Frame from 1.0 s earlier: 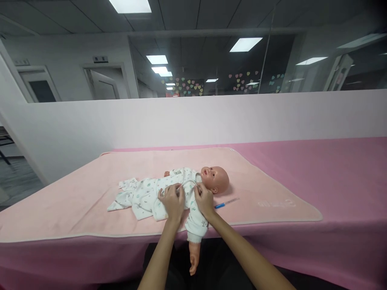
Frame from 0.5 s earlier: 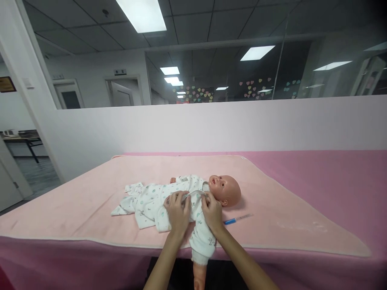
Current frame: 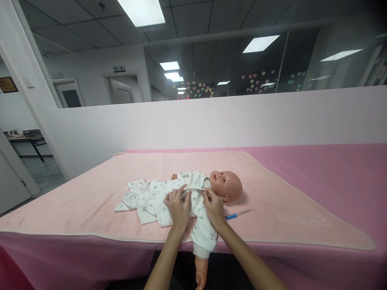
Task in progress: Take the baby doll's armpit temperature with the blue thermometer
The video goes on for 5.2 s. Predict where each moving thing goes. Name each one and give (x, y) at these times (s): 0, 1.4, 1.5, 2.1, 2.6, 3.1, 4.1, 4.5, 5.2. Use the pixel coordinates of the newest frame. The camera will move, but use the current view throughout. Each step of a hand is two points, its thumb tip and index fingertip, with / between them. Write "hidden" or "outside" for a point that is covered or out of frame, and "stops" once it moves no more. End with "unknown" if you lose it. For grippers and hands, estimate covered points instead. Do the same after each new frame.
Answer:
blue-tipped glass thermometer: (238, 214) (238, 214) (238, 214) (238, 214) (238, 214) (245, 209) hidden hidden hidden
left hand: (189, 192)/(188, 186) (177, 197)/(178, 195) (178, 197)/(179, 196) (161, 204)/(164, 199) (192, 188)/(197, 186) (183, 178)/(183, 178) (170, 168)/(174, 167) (166, 191)/(175, 194) (175, 142)/(167, 133)
right hand: (205, 191)/(201, 193) (207, 191)/(205, 198) (207, 190)/(206, 198) (206, 191)/(204, 196) (245, 205)/(240, 201) (265, 208)/(260, 211) (200, 170)/(201, 172) (211, 182)/(210, 187) (224, 167)/(219, 166)

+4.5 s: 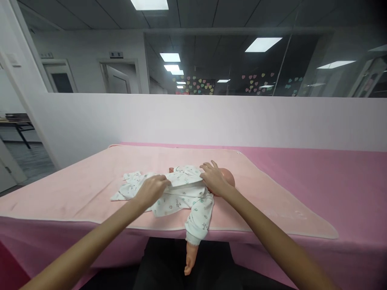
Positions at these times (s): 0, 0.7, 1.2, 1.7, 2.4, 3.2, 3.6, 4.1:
left hand: (163, 184)/(171, 187) (174, 137)/(167, 128) (189, 169)/(184, 172) unknown
right hand: (206, 178)/(204, 182) (219, 165)/(214, 163) (222, 165)/(218, 168) (228, 167)/(215, 172) (230, 166)/(224, 166) (228, 167)/(222, 168) (235, 165)/(226, 165) (227, 167)/(221, 167)

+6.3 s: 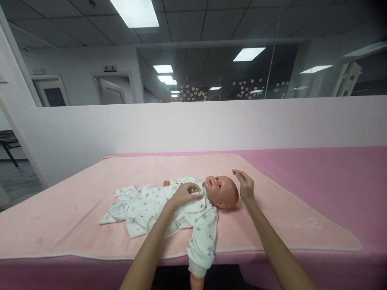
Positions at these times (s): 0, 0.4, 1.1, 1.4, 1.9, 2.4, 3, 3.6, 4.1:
blue-tipped glass thermometer: hidden hidden (208, 175) (199, 178) (194, 186) (225, 215) (231, 221) (236, 223) (236, 223)
right hand: (236, 174)/(232, 171) (189, 192)/(188, 193) (223, 178)/(219, 181) (222, 180)/(218, 181) (225, 182)/(216, 191) (243, 208)/(242, 218) (245, 215)/(256, 231) (206, 208)/(204, 202) (209, 211)/(200, 203)

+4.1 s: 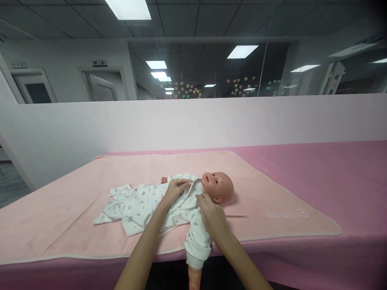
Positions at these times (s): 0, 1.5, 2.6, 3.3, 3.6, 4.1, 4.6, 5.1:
left hand: (191, 184)/(193, 182) (191, 188)/(194, 190) (191, 189)/(193, 184) (191, 194)/(193, 190) (189, 191)/(191, 189) (182, 206)/(182, 196) (178, 205)/(179, 204) (181, 204)/(177, 207)
right hand: (206, 206)/(197, 199) (195, 191)/(192, 192) (193, 192)/(192, 190) (195, 191)/(193, 192) (193, 192)/(192, 192) (186, 203)/(179, 197) (186, 202)/(183, 202) (188, 201)/(186, 200)

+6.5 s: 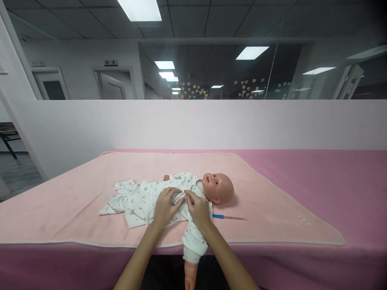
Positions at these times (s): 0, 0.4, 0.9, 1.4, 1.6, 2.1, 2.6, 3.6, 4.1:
left hand: (184, 197)/(183, 192) (181, 198)/(181, 196) (180, 199)/(182, 197) (179, 200)/(183, 198) (182, 200)/(184, 197) (177, 199)/(182, 197) (171, 197)/(173, 202) (167, 208)/(170, 200) (167, 204)/(168, 198)
right hand: (189, 195)/(184, 191) (188, 196)/(185, 190) (188, 195)/(184, 191) (189, 195)/(185, 194) (189, 195)/(185, 194) (189, 195)/(185, 195) (189, 195)/(186, 194) (183, 196)/(180, 193) (171, 203)/(169, 201)

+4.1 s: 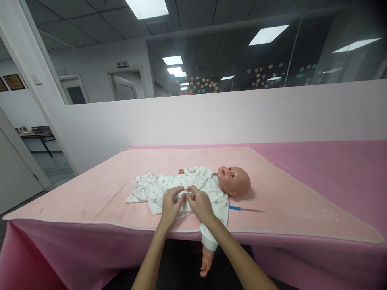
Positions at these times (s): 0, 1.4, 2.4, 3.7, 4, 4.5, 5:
right hand: (188, 194)/(186, 192) (188, 191)/(187, 193) (188, 192)/(187, 194) (189, 192)/(187, 195) (188, 192)/(187, 194) (191, 189)/(189, 191) (253, 208)/(253, 204)

